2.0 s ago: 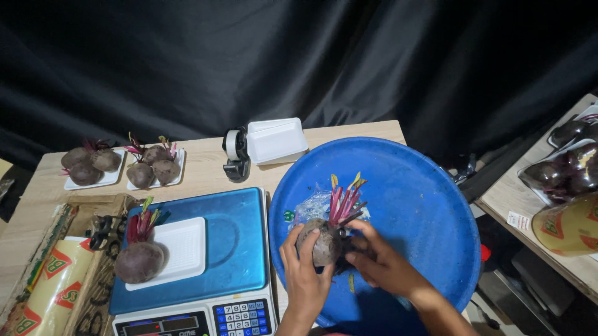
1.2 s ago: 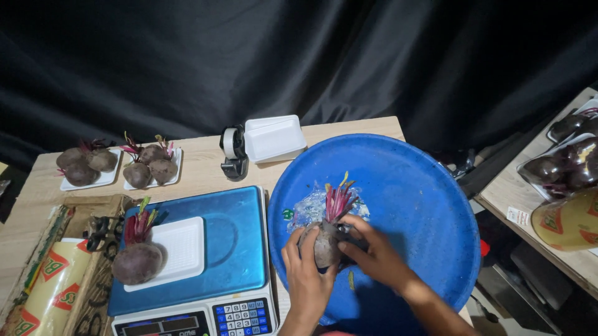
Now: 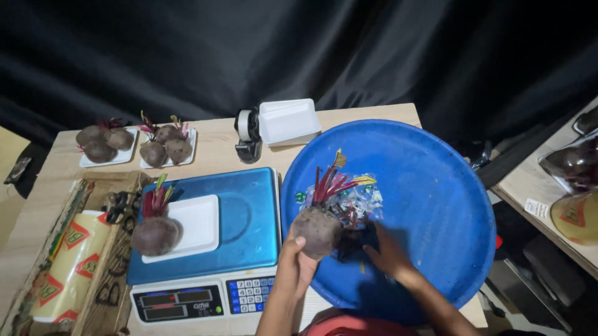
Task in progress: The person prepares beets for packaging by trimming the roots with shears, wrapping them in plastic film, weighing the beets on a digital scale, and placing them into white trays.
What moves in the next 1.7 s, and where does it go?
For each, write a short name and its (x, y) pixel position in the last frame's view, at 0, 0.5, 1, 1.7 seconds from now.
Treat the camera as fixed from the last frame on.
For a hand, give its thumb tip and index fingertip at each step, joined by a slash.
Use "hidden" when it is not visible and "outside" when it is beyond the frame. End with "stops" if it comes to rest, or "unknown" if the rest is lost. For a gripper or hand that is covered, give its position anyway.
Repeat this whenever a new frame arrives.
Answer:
beet with pink and yellow stems: (316, 231) (302, 250) (260, 261) (248, 221)
beet with red and green stems: (155, 235) (155, 235) (155, 235) (196, 219)
blue-handled cutter: (381, 250) (368, 253) stops
left hand: (303, 238)/(310, 212) (278, 248)/(307, 235) (210, 258)/(200, 243) (208, 222)/(181, 209)
right hand: (366, 248)/(371, 220) (335, 258)/(326, 245) (253, 280)/(268, 244) (232, 230)/(259, 206)

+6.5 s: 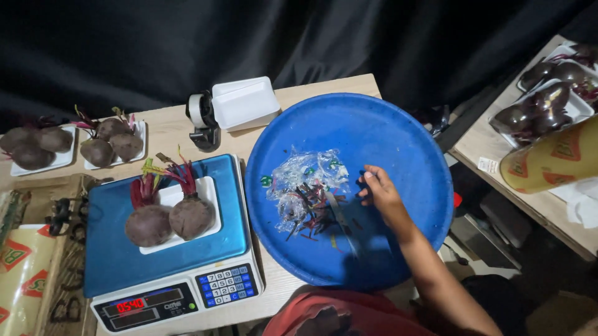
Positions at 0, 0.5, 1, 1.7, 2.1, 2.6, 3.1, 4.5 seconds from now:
beet with pink and yellow stems: (192, 217) (192, 217) (192, 217) (196, 207) (196, 206) (251, 204) (264, 199) (274, 198)
blue-handled cutter: (343, 224) (343, 224) (342, 221) (348, 213) (309, 215) (293, 223) (307, 216) (324, 212)
right hand: (369, 171)/(366, 168) (356, 197)/(355, 192) (346, 232)/(352, 215) (348, 227)/(349, 195) (312, 222)/(302, 201) (281, 216)/(277, 177) (281, 199)/(284, 169) (293, 186)/(290, 169)

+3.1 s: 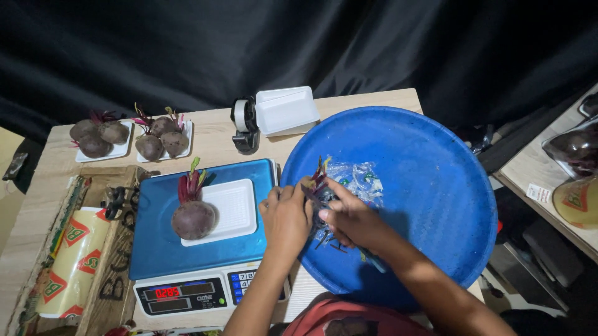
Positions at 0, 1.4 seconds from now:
blue-handled cutter: (348, 233) (365, 230)
right hand: (321, 213)/(324, 182) (332, 200)/(330, 182)

